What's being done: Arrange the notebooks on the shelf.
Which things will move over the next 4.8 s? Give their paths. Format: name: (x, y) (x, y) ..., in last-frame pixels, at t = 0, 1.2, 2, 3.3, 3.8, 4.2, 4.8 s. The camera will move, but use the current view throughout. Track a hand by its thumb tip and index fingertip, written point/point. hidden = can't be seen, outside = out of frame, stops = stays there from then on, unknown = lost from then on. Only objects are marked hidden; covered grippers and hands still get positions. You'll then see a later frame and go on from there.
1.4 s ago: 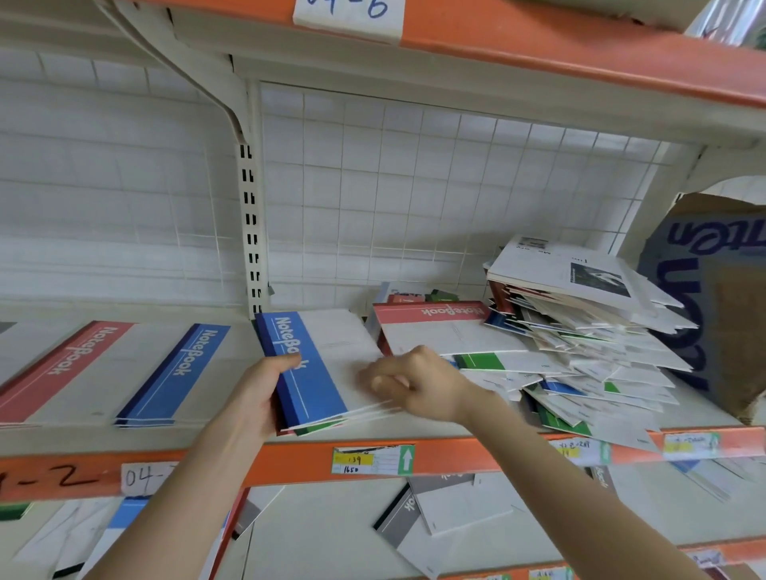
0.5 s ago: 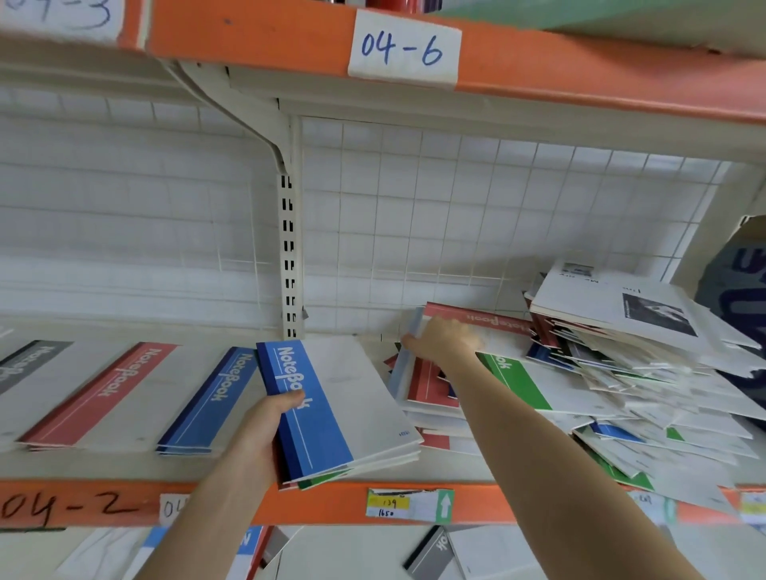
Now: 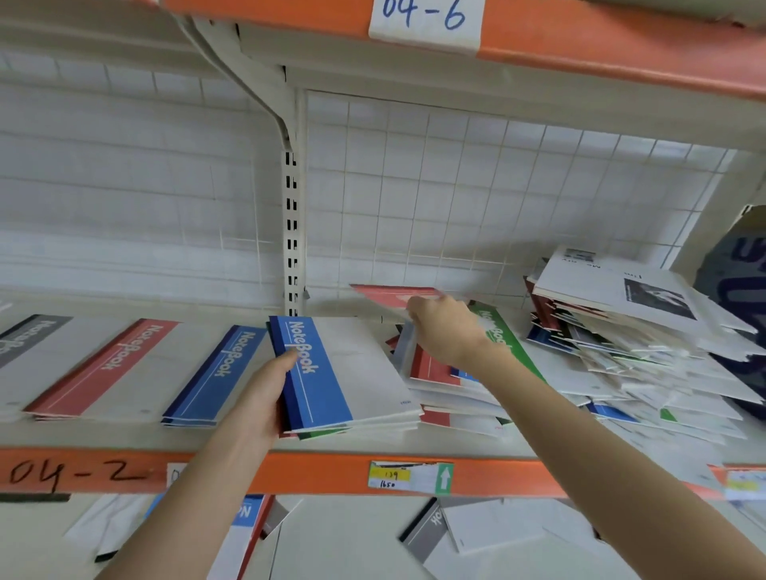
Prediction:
red and white notebook: (407, 301) (155, 363) (131, 367) hidden hidden hidden (53, 360)
blue and white notebook: (340, 371) (80, 357) outside (262, 373) (224, 369) stops
gray and white notebook: hidden hidden hidden (121, 347) (125, 349) (118, 342) (74, 356)
green and white notebook: (321, 433) (82, 355) outside (67, 319) (80, 323) (42, 341) outside
left hand: (305, 348)/(316, 358) (98, 363)/(107, 349) outside (81, 352)/(80, 317) (79, 365)/(81, 317) (27, 346)/(22, 309) outside
right hand: (430, 315)/(421, 320) (210, 360)/(202, 354) (165, 371)/(193, 354) (298, 375)/(314, 368) (210, 339)/(204, 360) (151, 346)/(142, 353) (104, 348)/(106, 347)

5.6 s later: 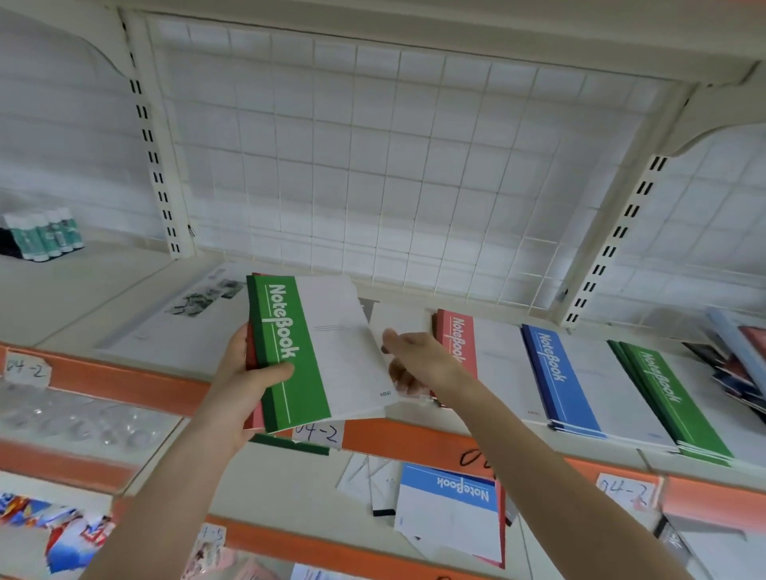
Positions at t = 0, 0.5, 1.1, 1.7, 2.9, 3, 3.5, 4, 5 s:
green and white notebook: (321, 348) (509, 363) (696, 415) (698, 405) (708, 419) stops
red and white notebook: (254, 413) (445, 353) (564, 362) (536, 357) (509, 349) (475, 350) (477, 363) stops
left hand: (294, 368)/(278, 318) (464, 364)/(446, 323) (555, 368)/(532, 325) (526, 363)/(515, 325) (487, 354)/(478, 316) (461, 354)/(447, 319) (530, 396)/(513, 375) (610, 390)/(585, 344) outside
right hand: (382, 332)/(382, 363) (565, 389)/(557, 385) (765, 439)/outside (649, 402)/(657, 396) (576, 373)/(569, 359) (570, 366)/(561, 352) (564, 375)/(562, 359) (636, 381)/(635, 357) outside

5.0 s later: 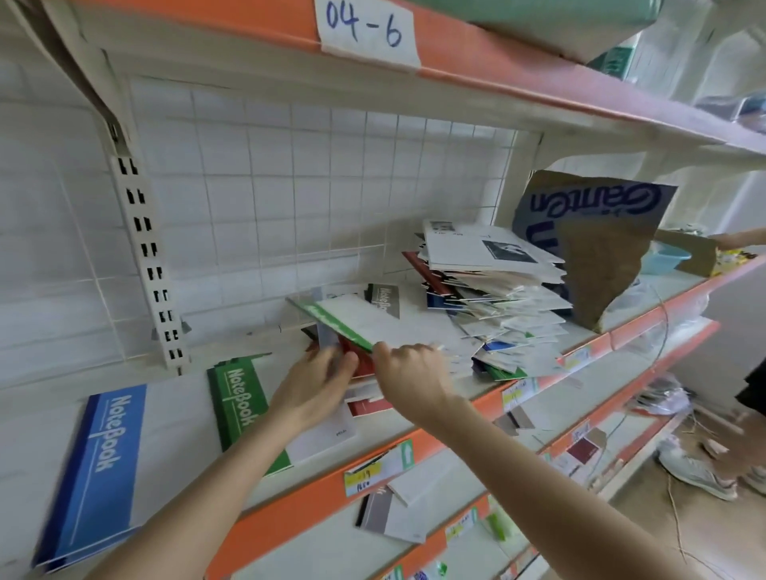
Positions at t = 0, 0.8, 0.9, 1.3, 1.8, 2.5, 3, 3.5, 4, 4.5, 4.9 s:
green and white notebook: (359, 323) (233, 378) (233, 382) (248, 410) (225, 451) (230, 463) (223, 485) (205, 494) (216, 497) (166, 515) (176, 515)
gray and white notebook: (407, 305) (403, 313) (404, 312) (274, 361) (250, 394) (253, 408) hidden hidden hidden hidden hidden
blue and white notebook: (408, 349) (408, 349) (408, 349) (408, 349) (412, 327) (294, 360) (231, 417) (223, 430) (198, 455) (153, 484) (163, 481)
red and white notebook: (357, 334) (357, 334) (357, 334) (357, 334) (357, 334) (357, 334) (385, 332) (391, 320) (234, 421) (198, 427) (209, 428)
pale Time Memory notebook: (328, 344) (328, 344) (328, 344) (328, 344) (328, 344) (328, 344) (328, 344) (328, 344) (328, 344) (386, 334) (386, 325)
left hand: (357, 348)/(350, 351) (227, 386)/(228, 364) (226, 391)/(230, 368) (224, 383)/(249, 383) (225, 396)/(230, 393) (222, 393)/(236, 399) (224, 419)/(215, 416) (204, 417)/(204, 418) (215, 410)/(222, 411) (167, 425)/(168, 426) (178, 423)/(178, 422)
right hand: (397, 373)/(392, 371) (351, 337)/(372, 338) (364, 326)/(373, 329) (311, 387)/(301, 378) (363, 348)/(372, 329) (333, 378)/(319, 368) (342, 376)/(360, 353) (372, 331)/(381, 332) (262, 475)/(252, 450) (326, 391)/(344, 355) (362, 346)/(371, 336)

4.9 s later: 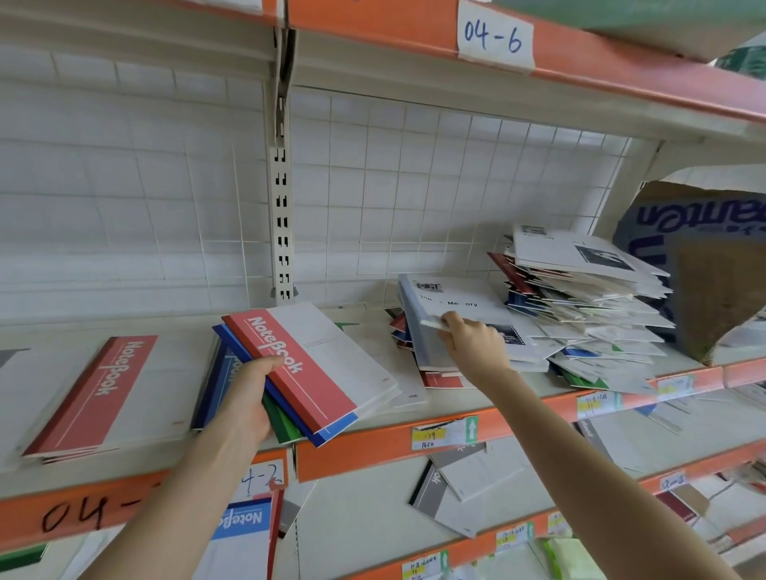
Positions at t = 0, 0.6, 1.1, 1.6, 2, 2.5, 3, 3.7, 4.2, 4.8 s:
green and white notebook: (283, 421) (305, 412) (250, 420) (55, 498) outside hidden hidden outside outside outside
blue and white notebook: (278, 392) (299, 386) (222, 385) (13, 445) outside hidden hidden outside outside (9, 404)
red and white notebook: (311, 364) (338, 360) (226, 372) (38, 406) outside outside outside outside (87, 379) (145, 371)
pale Time Memory notebook: (467, 309) (398, 300) (301, 360) (206, 384) (84, 370) outside outside outside stops
left hand: (293, 351)/(291, 353) (306, 337)/(313, 347) (249, 343)/(262, 348) (59, 376)/(95, 381) outside outside outside outside (31, 361)/(47, 370) (16, 373)/(28, 373)
right hand: (441, 325)/(450, 319) (441, 313)/(443, 318) (311, 419)/(288, 385) (263, 371)/(259, 381) (131, 364)/(120, 353) outside outside outside (168, 383)/(177, 368) (198, 373)/(209, 360)

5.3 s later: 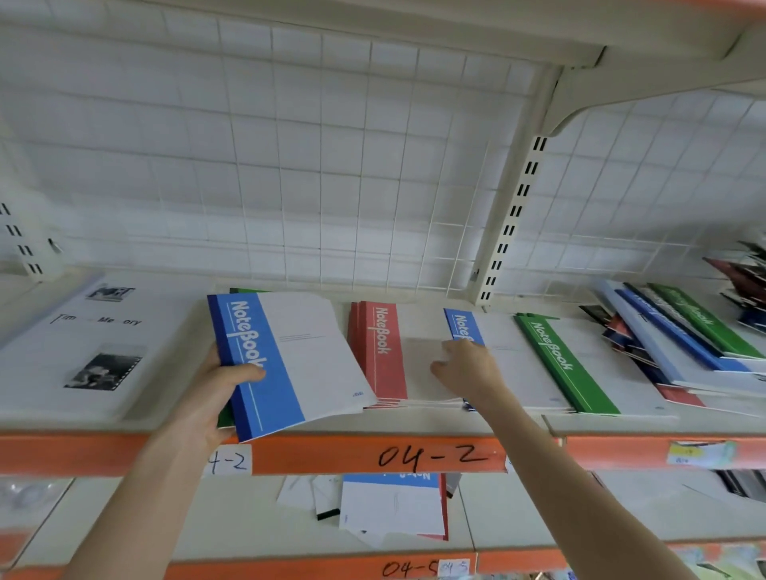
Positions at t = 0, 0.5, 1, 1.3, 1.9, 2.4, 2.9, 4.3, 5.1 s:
green and white notebook: (227, 413) (335, 402) (395, 335) (372, 329) (358, 336) (388, 338) (394, 342) (596, 368) (611, 384)
gray and white notebook: hidden hidden (429, 367) (436, 352) (420, 339) (297, 337) (280, 351) (331, 348) hidden
blue and white notebook: (291, 361) (382, 349) (473, 336) (516, 355) (502, 358) stops
left hand: (267, 369)/(258, 347) (373, 352)/(352, 312) (423, 337)/(402, 308) (399, 339)/(386, 309) (396, 345)/(373, 302) (275, 346)/(263, 317) (294, 363)/(282, 344) (528, 370)/(506, 345) (584, 358)/(565, 331)
right hand: (440, 361)/(445, 358) (427, 357)/(432, 358) (519, 359)/(531, 350) (561, 362)/(568, 352) (450, 323)/(435, 340) (410, 332)/(409, 343) (432, 330)/(430, 334) (539, 383)/(548, 359) (695, 341)/(693, 333)

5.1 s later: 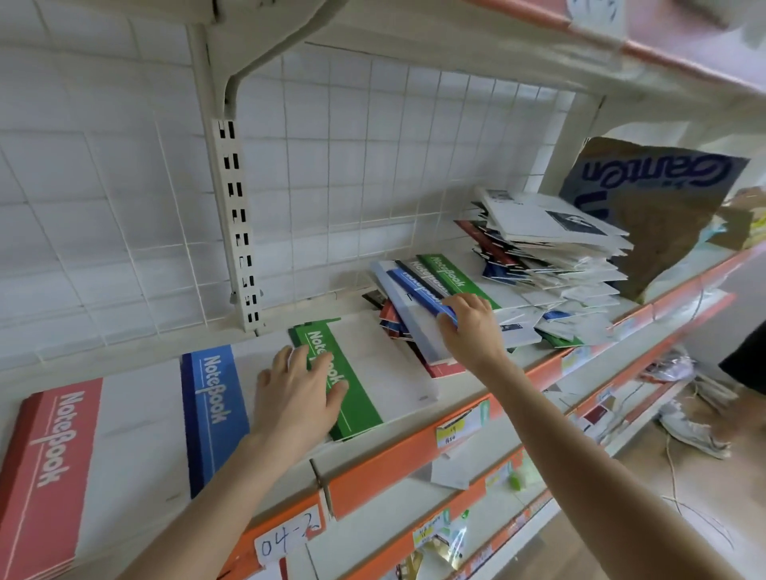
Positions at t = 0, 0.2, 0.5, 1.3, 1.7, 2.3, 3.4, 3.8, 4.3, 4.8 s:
green and white notebook: (473, 280) (468, 277) (465, 276) (361, 326) (365, 343) (372, 391) (362, 407) (350, 415) (362, 409) (372, 404)
gray and white notebook: (431, 281) (431, 281) (431, 281) (460, 282) (455, 276) (367, 344) (400, 402) (387, 412) (386, 402) hidden
blue and white notebook: (421, 294) (421, 294) (421, 294) (421, 294) (421, 294) (452, 293) (376, 354) (364, 359) (345, 376) (394, 386)
red and white notebook: hidden hidden hidden hidden hidden hidden (479, 290) (473, 288) (403, 349) (427, 339)
left hand: (344, 373)/(327, 343) (364, 348)/(346, 322) (398, 330)/(378, 310) (380, 333)/(382, 316) (370, 354)/(373, 327) (370, 344)/(366, 335) (375, 352)/(379, 354) (362, 353)/(365, 358) (375, 335)/(382, 347) (405, 329)/(405, 323)
right hand: (443, 314)/(444, 304) (458, 292)/(465, 291) (468, 291)/(472, 293) (447, 300)/(452, 289) (472, 293)/(463, 293) (443, 316)/(444, 302) (454, 319)/(441, 310) (453, 301)/(447, 301) (445, 384)/(415, 375) (444, 327)/(448, 329)

